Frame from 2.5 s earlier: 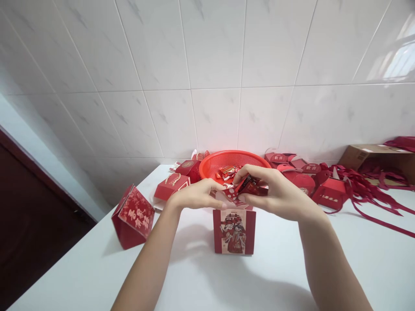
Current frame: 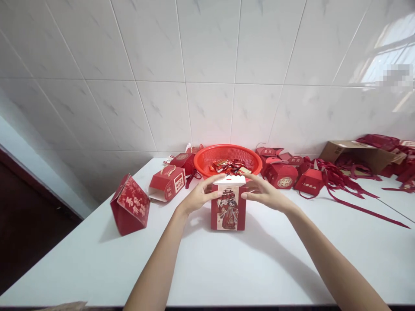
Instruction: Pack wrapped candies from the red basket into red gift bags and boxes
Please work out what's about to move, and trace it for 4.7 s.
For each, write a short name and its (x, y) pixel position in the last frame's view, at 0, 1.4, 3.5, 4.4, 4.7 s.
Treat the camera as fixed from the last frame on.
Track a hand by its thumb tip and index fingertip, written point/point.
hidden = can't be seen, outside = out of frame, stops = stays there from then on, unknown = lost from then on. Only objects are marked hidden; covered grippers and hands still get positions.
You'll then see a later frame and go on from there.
red gift bag with illustrated couple: (228, 206) (343, 190) (325, 180) (325, 180) hidden
red gift box with rope handle: (167, 183) (167, 183) (190, 165) (214, 172) (233, 190)
left hand: (225, 192)/(226, 176) (222, 186)/(221, 173) (188, 184)/(184, 172) (213, 194)/(222, 195) (230, 206)/(242, 211)
right hand: (241, 194)/(236, 174) (341, 184)/(369, 183) unknown

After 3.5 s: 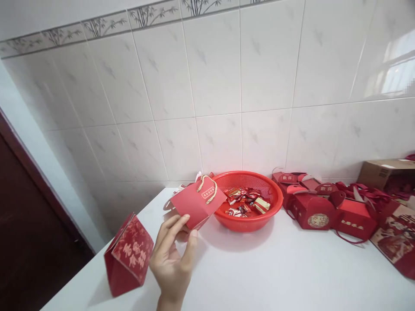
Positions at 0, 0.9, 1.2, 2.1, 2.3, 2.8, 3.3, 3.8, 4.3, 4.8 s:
red gift box with rope handle: (196, 203) (224, 213) (248, 241) (257, 269) (256, 272) (252, 274) (252, 264) (246, 260) stops
left hand: (193, 230)/(188, 216) (222, 247)/(234, 250) (246, 272)/(265, 284) (259, 296)/(249, 238) (255, 290)/(246, 240) (243, 288)/(239, 250) (244, 252)/(244, 235) (243, 200)/(246, 200) (255, 204)/(259, 197) (251, 192)/(249, 193)

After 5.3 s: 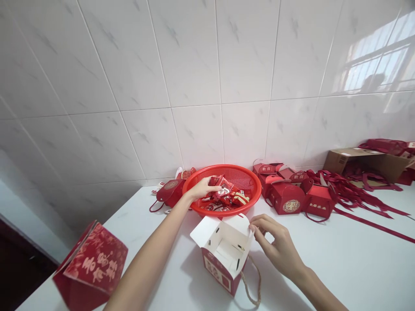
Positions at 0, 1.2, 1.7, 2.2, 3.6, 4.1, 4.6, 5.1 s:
red gift box with rope handle: (225, 254) (224, 254) (224, 255) (225, 259) (226, 264) (232, 282) (241, 291) (243, 295)
handful of red wrapped candies: (222, 186) (225, 199) (222, 184) (231, 225) (228, 288) (228, 288) hidden hidden
left hand: (224, 189)/(222, 184) (226, 206)/(229, 195) (226, 182)/(223, 185) (238, 218)/(232, 223) (208, 239)/(211, 225) (214, 283)/(218, 241) (238, 303)/(240, 278) (237, 283)/(237, 261)
right hand: (253, 225)/(250, 236) (253, 226)/(251, 236) (255, 223)/(251, 232) (251, 234)/(243, 236) (249, 237)/(245, 237) (246, 237)/(246, 215) (244, 238)/(240, 227) (241, 245)/(236, 239)

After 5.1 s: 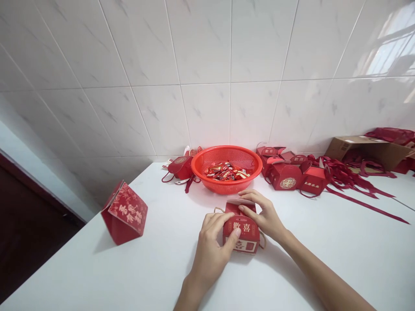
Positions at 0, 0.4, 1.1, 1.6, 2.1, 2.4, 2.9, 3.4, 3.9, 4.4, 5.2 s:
red gift box with rope handle: (241, 228) (241, 229) (235, 219) (229, 215) (264, 207) (301, 194) (294, 191) (300, 190) stops
red floral gift bag with gold characters: (124, 213) (124, 213) (124, 213) (124, 213) (124, 213) (124, 213) (124, 213) (124, 213) (124, 207) (199, 221) (236, 218)
left hand: (236, 228)/(236, 215) (236, 225)/(234, 209) (230, 219)/(230, 207) (226, 215)/(229, 204) (243, 227)/(242, 209) (244, 230)/(246, 218) (244, 230)/(247, 220) (233, 226)/(234, 214) (133, 206)/(121, 197) (187, 199)/(183, 190) (229, 201)/(242, 189)
right hand: (240, 205)/(237, 201) (243, 202)/(237, 204) (240, 208)/(236, 200) (227, 231)/(226, 202) (262, 201)/(264, 194) (296, 187)/(300, 180) (286, 181)/(298, 170) (294, 172)/(302, 165) (273, 181)/(275, 173) (243, 204)/(242, 182) (247, 200)/(253, 211)

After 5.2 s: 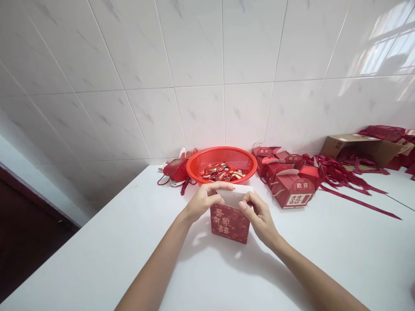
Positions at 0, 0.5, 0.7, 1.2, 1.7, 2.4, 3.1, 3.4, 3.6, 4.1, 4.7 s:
handful of red wrapped candies: hidden hidden hidden hidden (216, 159) (216, 160) (222, 163) (221, 163) (221, 163) (223, 168) (224, 158)
left hand: (223, 202)/(235, 190) (218, 169)/(219, 168) (218, 179)/(217, 179) (218, 187)/(221, 183) (221, 166)/(219, 163) (216, 152)/(218, 161) (225, 168)/(224, 164) unknown
right hand: (240, 200)/(247, 211) (242, 201)/(245, 213) (242, 202)/(244, 213) (241, 203)/(243, 214) (241, 201)/(243, 213) (241, 201)/(243, 212) (241, 202)/(243, 213) (240, 202)/(241, 213) (239, 203)/(240, 214) (240, 203)/(241, 214) (237, 205)/(236, 192)

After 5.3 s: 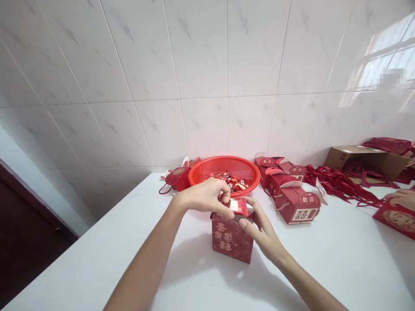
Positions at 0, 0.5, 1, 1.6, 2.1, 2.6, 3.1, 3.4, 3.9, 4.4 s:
red floral gift bag with gold characters: (232, 236) (233, 236) (233, 236) (232, 236) (232, 236) (232, 235) (232, 237) (244, 210) (328, 185) (324, 188)
left hand: (233, 216)/(221, 207) (239, 191)/(234, 193) (240, 215)/(246, 206) (241, 215)/(249, 204) (251, 181)/(254, 183) (233, 188)/(234, 183) (227, 218)/(229, 208) (216, 222)/(212, 202) (208, 241)/(210, 239) (212, 240)/(215, 239)
right hand: (240, 218)/(239, 201) (241, 216)/(239, 202) (240, 216)/(238, 202) (241, 217)/(237, 202) (241, 216)/(238, 202) (243, 215)/(240, 200) (242, 217)/(235, 219) (265, 200)/(260, 198) (354, 181)/(346, 178) (319, 180)/(334, 175)

